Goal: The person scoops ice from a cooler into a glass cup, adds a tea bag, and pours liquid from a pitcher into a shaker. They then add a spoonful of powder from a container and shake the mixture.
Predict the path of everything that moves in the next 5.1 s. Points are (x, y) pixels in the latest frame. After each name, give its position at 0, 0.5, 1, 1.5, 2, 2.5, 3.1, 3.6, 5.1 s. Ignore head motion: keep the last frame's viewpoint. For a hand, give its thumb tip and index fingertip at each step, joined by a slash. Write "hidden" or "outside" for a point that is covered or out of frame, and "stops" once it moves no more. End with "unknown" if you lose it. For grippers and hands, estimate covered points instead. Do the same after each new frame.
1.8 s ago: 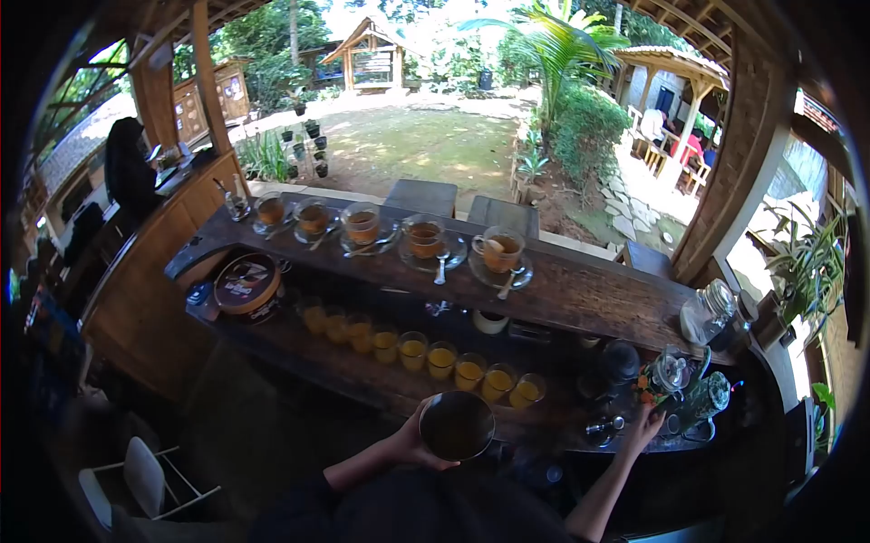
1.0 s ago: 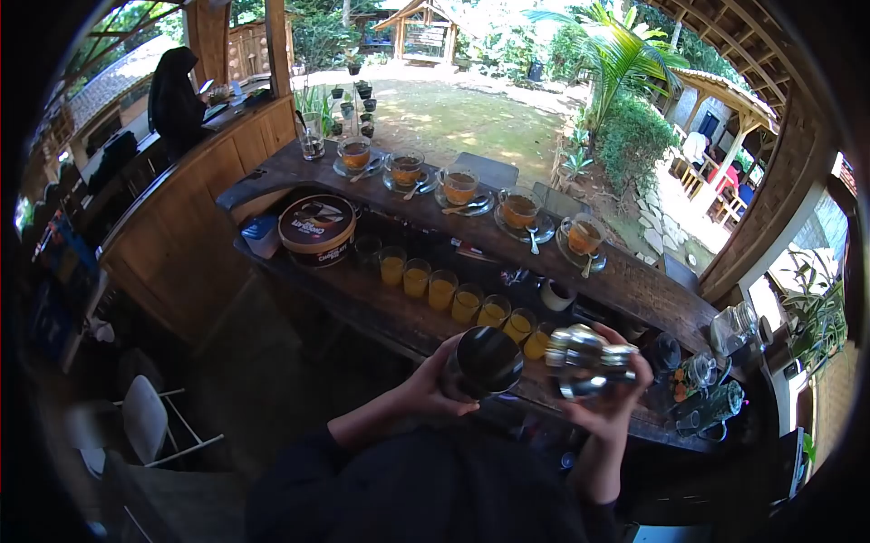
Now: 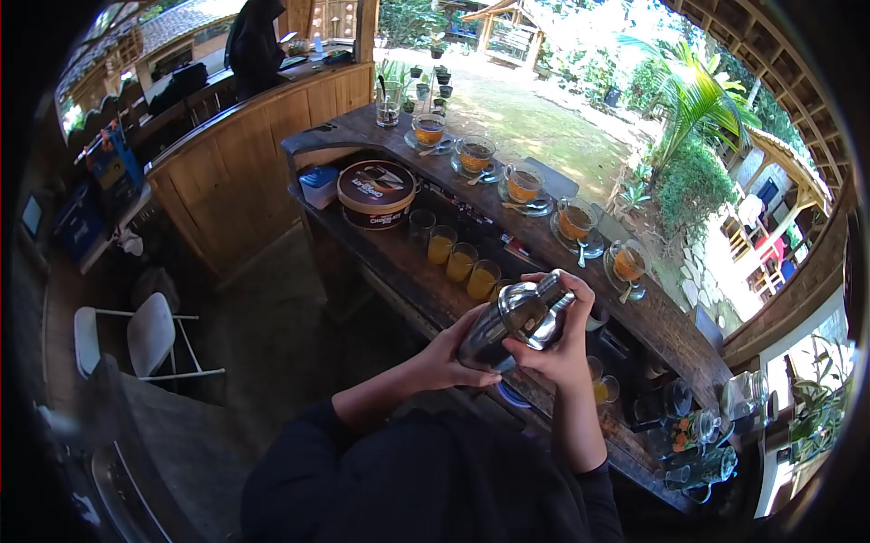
steel cocktail shaker body: (489, 338) (493, 299) (483, 306) (488, 298) (514, 314) (620, 381) (724, 408) (704, 480) (697, 460)
domed steel shaker lid: (534, 310) (563, 266) (562, 278) (565, 269) (587, 292) (683, 447) (747, 443) outside (678, 507)
left hand: (493, 380)/(496, 306) (450, 293)/(467, 284) (426, 299)/(439, 291) (432, 291)/(450, 286) (455, 295)/(481, 297) (585, 307)/(615, 301) (721, 377)/(719, 398) (752, 394)/(762, 420) (710, 416)/(717, 435)
right hand: (500, 352)/(556, 277) (534, 283)/(595, 243) (527, 307)/(597, 252) (522, 305)/(591, 290) (589, 288)/(626, 262) (659, 397)/(713, 392) (734, 444)/(778, 454) (618, 523)/outside (659, 522)/(709, 531)

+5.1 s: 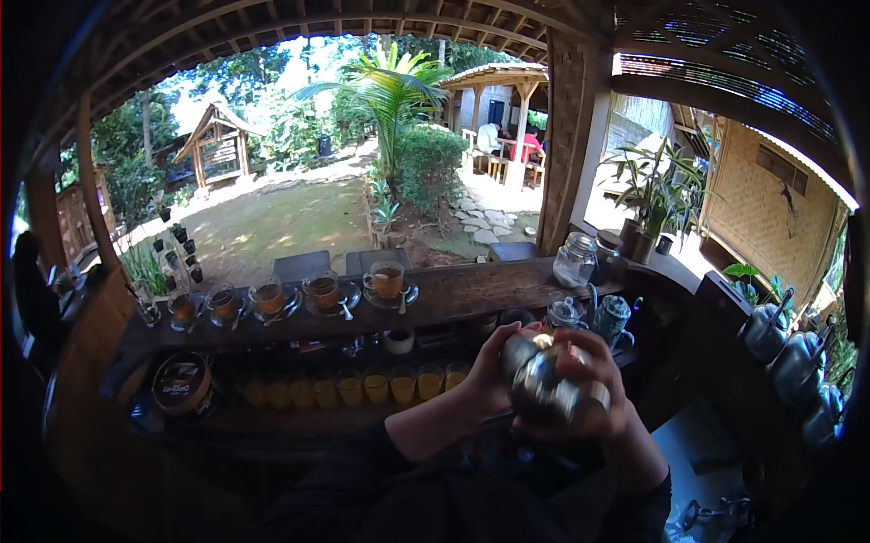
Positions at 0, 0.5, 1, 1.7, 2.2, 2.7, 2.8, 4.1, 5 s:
steel cocktail shaker body: (526, 364) (439, 380) (321, 368) (263, 411) (350, 387) (507, 316) (523, 312) (576, 353) (582, 330)
domed steel shaker lid: (567, 395) (479, 483) (373, 387) (318, 506) (403, 463) (560, 313) (581, 300) (627, 412) (639, 348)
left hand: (514, 324)/(541, 325) (398, 296)/(445, 287) (306, 335)/(338, 330) (232, 352)/(271, 336) (314, 341)/(350, 327) (475, 296)/(496, 299) (489, 302)/(504, 307) (531, 311)/(545, 296) (557, 301)/(571, 302)
right hand: (543, 429)/(576, 400) (465, 468)/(467, 407) (317, 427)/(334, 374) (282, 484)/(278, 401) (370, 461)/(378, 405) (523, 356)/(572, 301) (541, 341)/(598, 291) (632, 400)/(631, 343) (590, 365)/(637, 333)

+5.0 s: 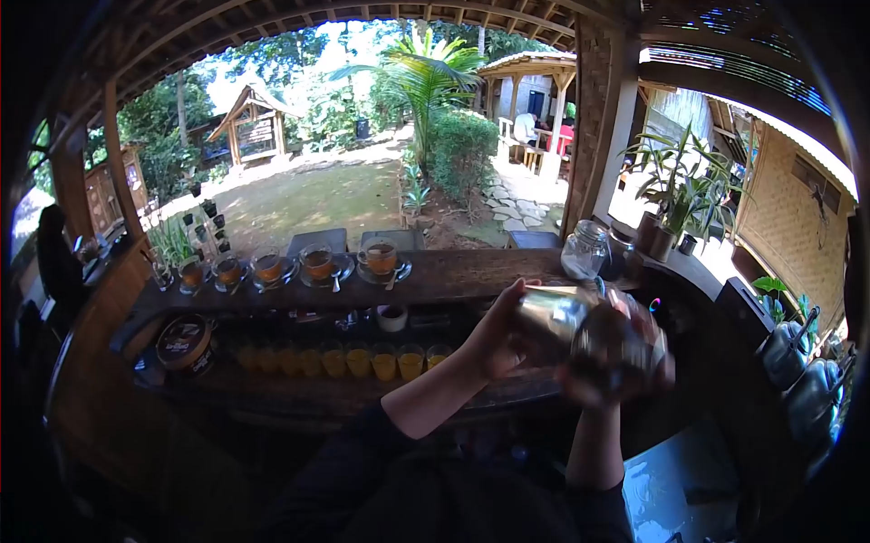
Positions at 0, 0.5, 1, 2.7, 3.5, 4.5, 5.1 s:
steel cocktail shaker body: (551, 320) (525, 311) (528, 352) (546, 394) (406, 349) (148, 278) (109, 330)
domed steel shaker lid: (618, 350) (594, 307) (574, 438) (587, 491) (441, 452) (152, 271) (100, 387)
left hand: (517, 283)/(542, 287) (493, 291)/(515, 295) (494, 288)/(527, 286) (503, 311)/(541, 306) (368, 285)/(413, 274) (151, 289)/(159, 271) (115, 292)/(119, 281)
right hand: (561, 363)/(619, 332) (552, 340)/(625, 291) (526, 442)/(571, 380) (545, 467)/(588, 396) (443, 419)/(456, 359) (131, 316)/(121, 280) (112, 386)/(93, 385)

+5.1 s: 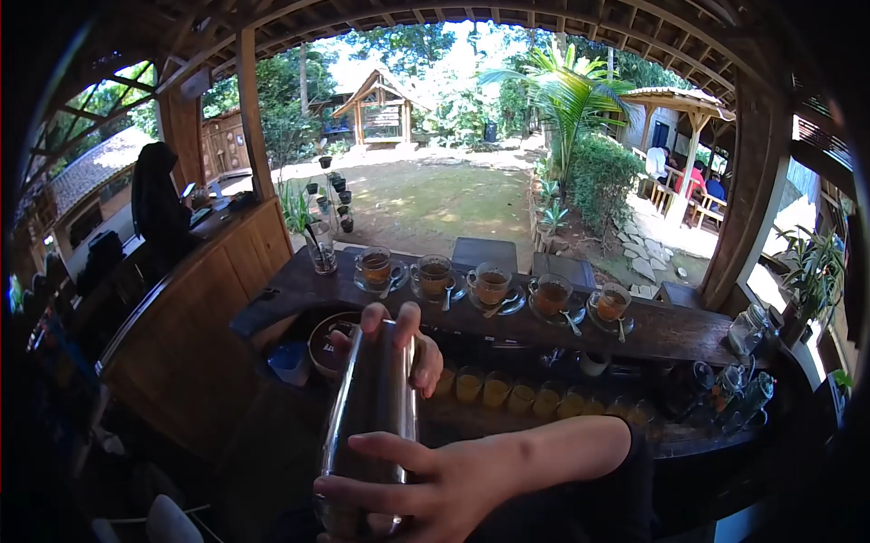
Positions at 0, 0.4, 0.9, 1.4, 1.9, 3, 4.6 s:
steel cocktail shaker body: (372, 405) (367, 382) (371, 345) (423, 307) (396, 366) (647, 367) (470, 326)
domed steel shaker lid: (359, 509) (351, 482) (369, 381) (434, 284) (383, 395) (654, 350) (473, 308)
left hand: (348, 316)/(378, 308) (359, 296)/(393, 291) (372, 294)/(401, 288) (382, 305)/(410, 293) (403, 320)/(432, 317) (580, 363)/(609, 349) (455, 320)/(480, 311)
right hand: (393, 505)/(364, 524) (377, 471)/(348, 502) (381, 401)/(360, 364) (391, 368)/(403, 299) (404, 433)/(397, 435) (663, 422)/(704, 403) (463, 356)/(478, 299)

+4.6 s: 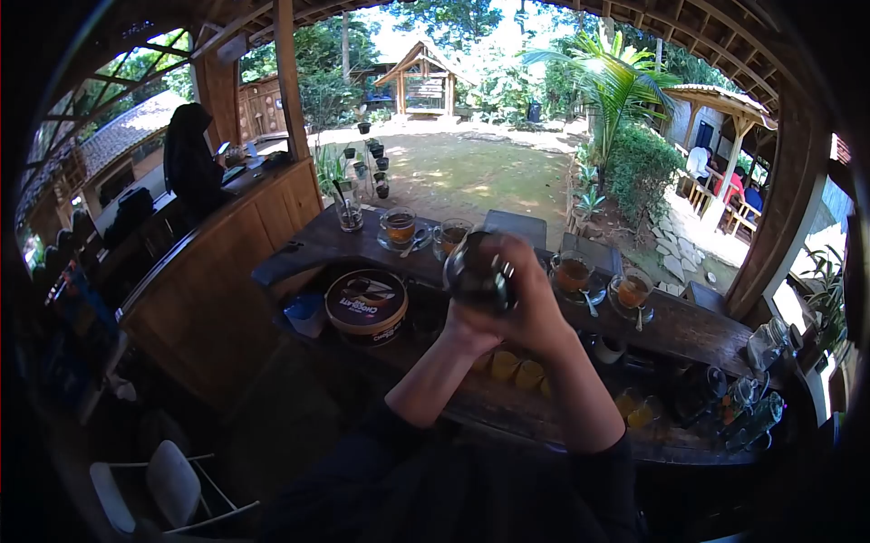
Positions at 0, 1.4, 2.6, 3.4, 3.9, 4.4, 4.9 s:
steel cocktail shaker body: (476, 282) (591, 378) (639, 414) (444, 329) (405, 308) (443, 286) (565, 303)
domed steel shaker lid: (481, 265) (583, 442) (626, 484) (396, 405) (366, 399) (428, 296) (569, 274)
left hand: (465, 278)/(491, 271) (561, 318)/(594, 310) (594, 338)/(624, 332) (445, 265)/(472, 266) (413, 240)/(438, 243) (459, 258)/(479, 262) (518, 296)/(542, 297)
right hand: (463, 309)/(482, 251) (593, 464)/(621, 479) (650, 510)/(690, 524) (424, 420)/(393, 431) (387, 408)/(351, 421) (434, 344)/(440, 302) (566, 357)/(591, 300)

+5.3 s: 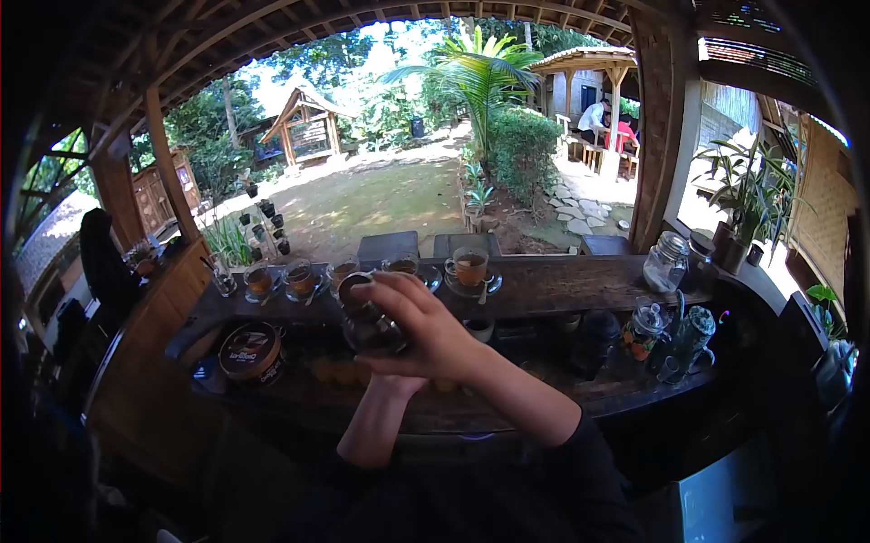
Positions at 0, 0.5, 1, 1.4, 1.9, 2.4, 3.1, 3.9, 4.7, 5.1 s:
steel cocktail shaker body: (374, 329) (447, 352) (357, 369) (248, 350) (216, 366) (251, 355) (352, 377) (448, 445) (331, 337) (283, 328)
domed steel shaker lid: (363, 304) (443, 367) (341, 453) (237, 419) (215, 424) (254, 410) (360, 405) (473, 535) (323, 361) (274, 344)
left hand: (360, 328)/(380, 320) (422, 329)/(448, 321) (338, 315)/(361, 315) (256, 307)/(268, 305) (216, 331)/(225, 322) (252, 318)/(264, 316) (340, 339)/(348, 334) (396, 359)/(435, 368) (319, 305)/(332, 292) (303, 310)/(318, 301)
right hand: (369, 373)/(354, 328) (465, 413)/(466, 368) (376, 457)/(355, 476) (248, 438)/(217, 445) (228, 427)/(196, 419) (260, 418)/(231, 425) (367, 432)/(358, 417) outside (336, 404)/(312, 389) (271, 376)/(242, 347)

